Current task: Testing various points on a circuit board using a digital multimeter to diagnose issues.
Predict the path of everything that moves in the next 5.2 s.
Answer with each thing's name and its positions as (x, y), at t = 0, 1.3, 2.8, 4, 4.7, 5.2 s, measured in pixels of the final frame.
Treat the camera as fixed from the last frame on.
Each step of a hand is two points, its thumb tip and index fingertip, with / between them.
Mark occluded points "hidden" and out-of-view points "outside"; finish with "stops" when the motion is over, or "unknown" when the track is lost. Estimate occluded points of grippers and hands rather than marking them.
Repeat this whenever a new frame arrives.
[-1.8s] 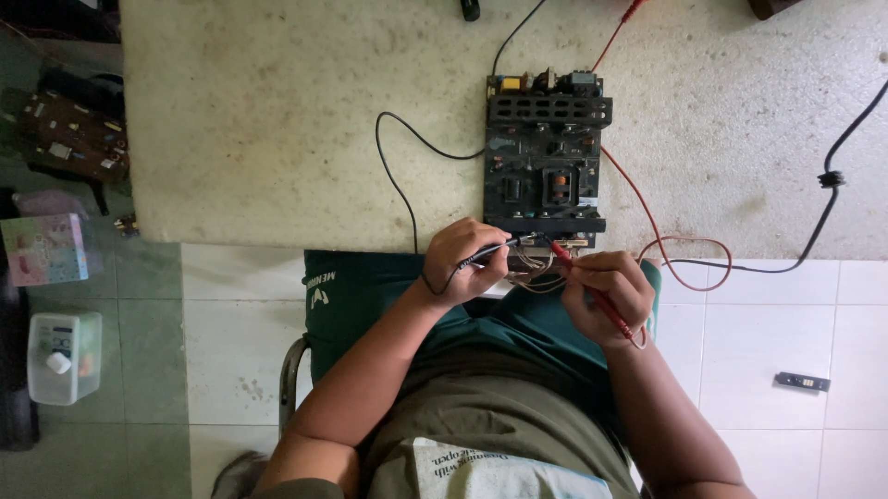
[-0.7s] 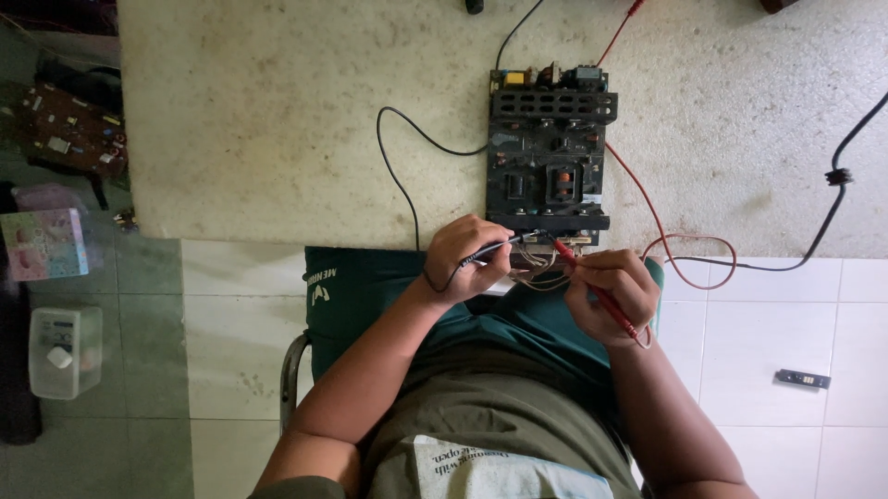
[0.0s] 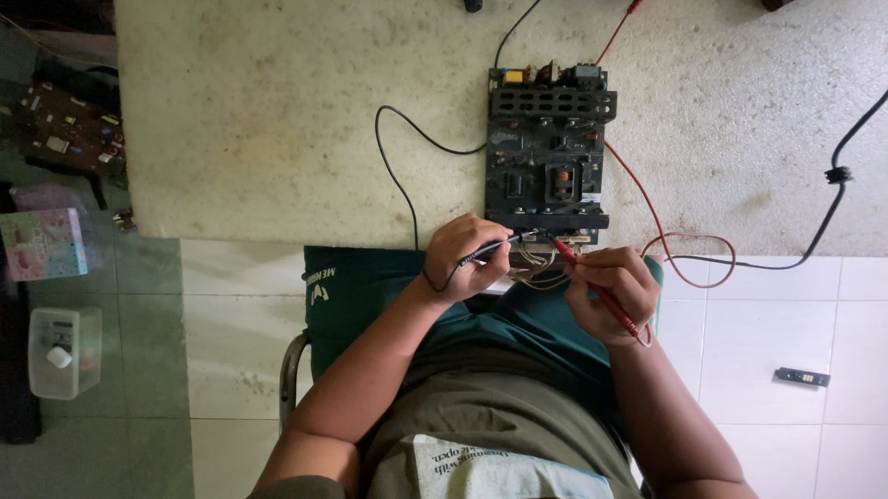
black multimeter probe: (491, 247) (460, 227) (437, 147) (450, 87) (456, 115) (455, 114)
red multimeter probe: (597, 287) (598, 285) (689, 127) (680, 147) stops
left hand: (509, 244)/(507, 240) (477, 221)/(464, 224) (462, 148)/(453, 148) (465, 85)/(459, 86) (470, 127)/(466, 126) (471, 125)/(463, 127)
right hand: (577, 269)/(576, 274) (577, 265)/(578, 272) (681, 131)/(692, 129) (665, 148)/(674, 150) stops

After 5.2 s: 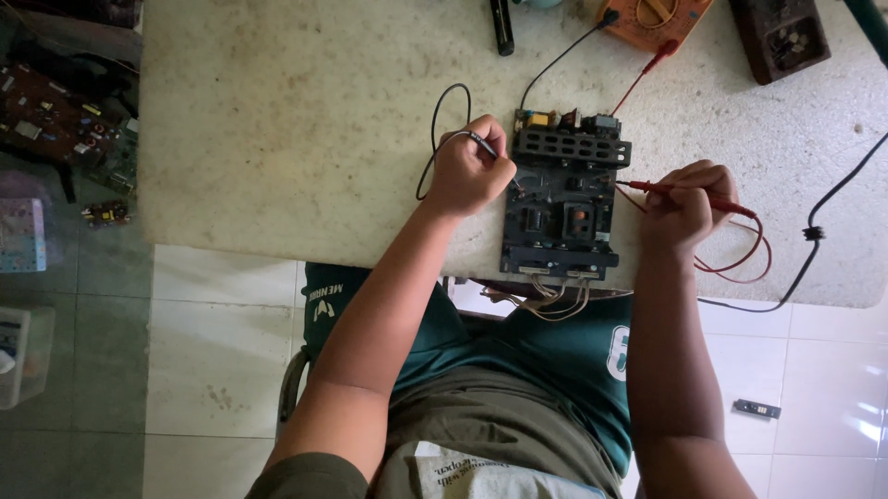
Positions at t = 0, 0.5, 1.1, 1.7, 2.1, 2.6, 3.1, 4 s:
black multimeter probe: (490, 151) (489, 150) (489, 150) (489, 149) (488, 149) (488, 149) (486, 145) (465, 145)
left hand: (503, 163)/(496, 164) (503, 160)/(496, 159) (504, 161)/(497, 160) (503, 161)/(496, 161) (504, 159)/(497, 161) (504, 160)/(496, 161) (502, 152)/(496, 153) (478, 159)/(478, 154)
right hand: (677, 197)/(683, 198) (674, 198)/(682, 196) (676, 197)/(681, 197) (675, 196)/(684, 198) (674, 197)/(682, 195) (675, 196)/(682, 196) (673, 197)/(681, 196) (695, 193)/(699, 194)

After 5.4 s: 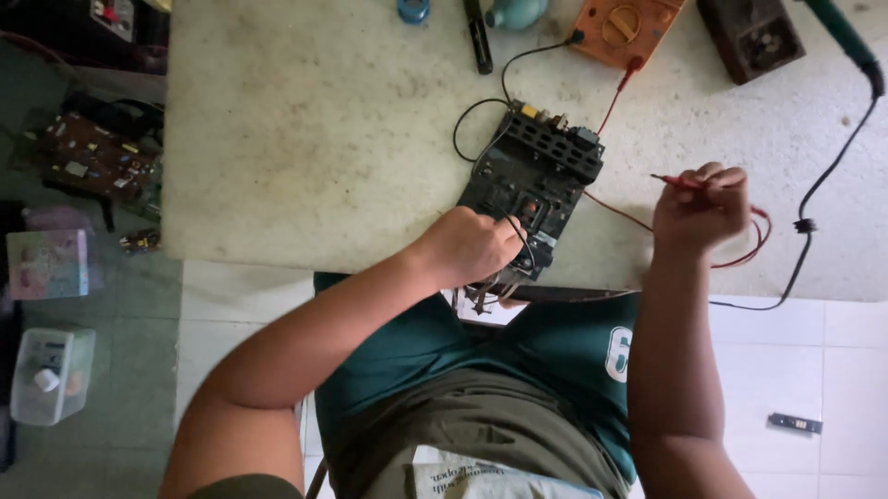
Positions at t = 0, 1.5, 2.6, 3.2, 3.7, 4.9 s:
black circuit board with beige wires: (527, 191) (497, 177) (460, 183) (457, 185) (461, 181) (513, 198)
black multimeter probe: (497, 218) (474, 220) (282, 64) (278, 27) outside (395, 205)
red multimeter probe: (701, 189) (658, 146) (619, 148) (589, 156) (593, 156) hidden
left hand: (505, 238)/(502, 245) (483, 255)/(477, 256) (314, 80)/(326, 91) outside (259, 7)/outside (420, 221)/(413, 203)
right hand: (710, 191)/(718, 197) (600, 178)/(597, 178) (543, 171)/(561, 164) (491, 185)/(543, 169) (494, 180)/(548, 170) (551, 197)/(601, 222)

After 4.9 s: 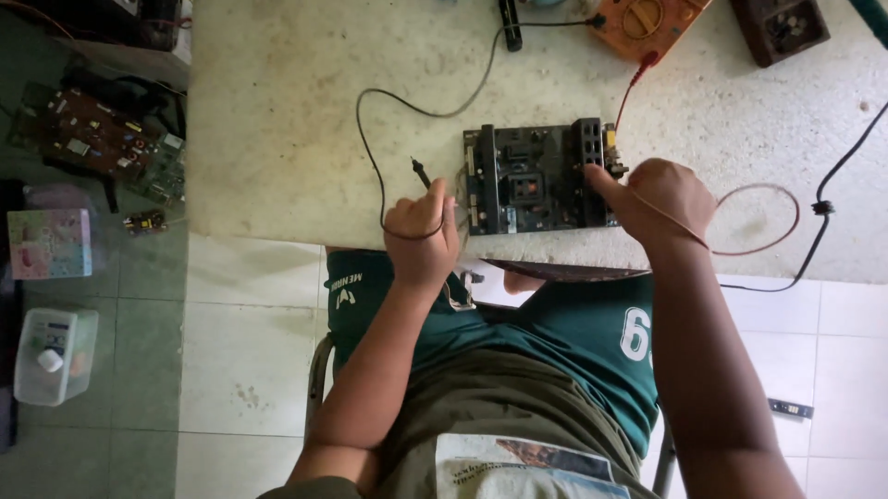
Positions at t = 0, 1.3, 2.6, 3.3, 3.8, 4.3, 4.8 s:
black circuit board with beige wires: (540, 177) (532, 151) (532, 151) (534, 148) (534, 144) (533, 134) (533, 134)
black multimeter probe: (426, 182) (344, 182) (222, 42) (483, 132) (476, 146) (505, 161) (527, 183)
red multimeter probe: hidden (714, 238) (715, 211) (643, 203) (642, 199) (674, 194) (667, 203)
left hand: (451, 198)/(444, 179) (326, 195)/(333, 171) (168, 66)/(197, 25) (451, 133)/(480, 128) (442, 140)/(471, 142) (498, 163)/(513, 157) (540, 189)/(543, 167)
right hand: (580, 176)/(627, 202) (699, 204)/(692, 214) (780, 221)/(741, 200) (608, 207)/(623, 183) (613, 194)/(619, 183) (668, 184)/(657, 168) (644, 183)/(656, 191)

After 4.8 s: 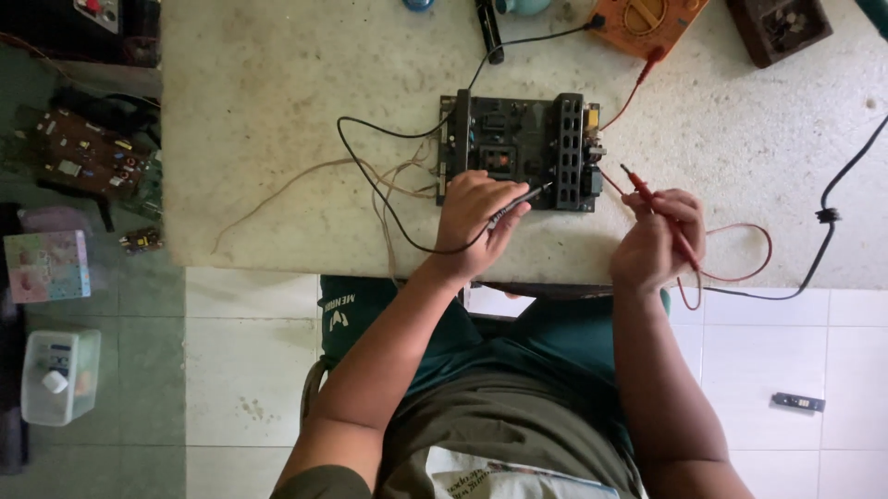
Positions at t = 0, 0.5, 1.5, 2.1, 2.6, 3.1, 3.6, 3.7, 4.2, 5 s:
black multimeter probe: (513, 204) (488, 180) (472, 188) (500, 200) stops
red multimeter probe: (663, 216) (576, 241) (568, 244) (563, 240) stops
left hand: (528, 209)/(529, 187) (488, 178)/(487, 173) (484, 183)/(486, 179) (520, 191)/(520, 178) (515, 195)/(524, 178) stops
right hand: (639, 196)/(651, 205) (565, 226)/(560, 233) (560, 228)/(553, 235) (557, 226)/(548, 229) stops

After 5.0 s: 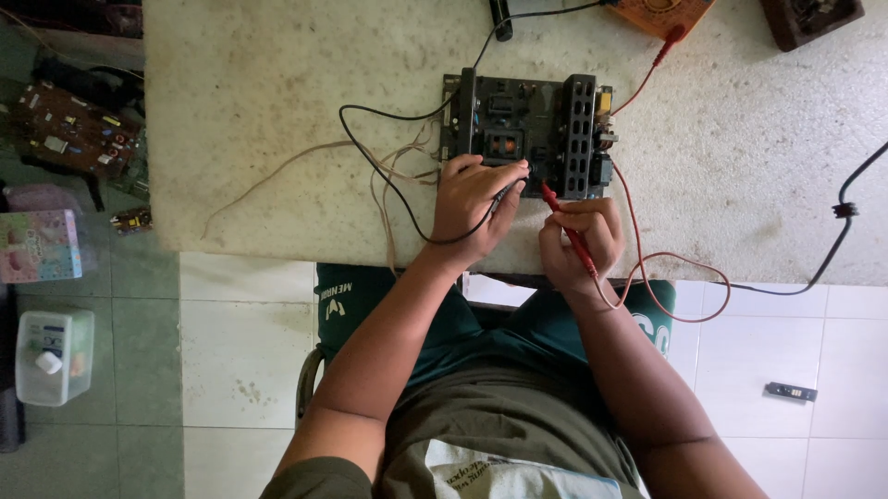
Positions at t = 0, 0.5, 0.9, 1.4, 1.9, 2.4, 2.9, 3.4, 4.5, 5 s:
red multimeter probe: (570, 230) (570, 230) (571, 230) (572, 229) (594, 209) (574, 183) (574, 181) (575, 181) (699, 173) (698, 181)
right hand: (559, 213)/(554, 217) (559, 215)/(554, 219) (562, 213)/(555, 217) (562, 215)/(556, 218) (587, 189)/(585, 197) (572, 171)/(566, 177) (573, 169)/(569, 175) (570, 166)/(569, 173) (695, 174)/(705, 177) (687, 178)/(699, 183)

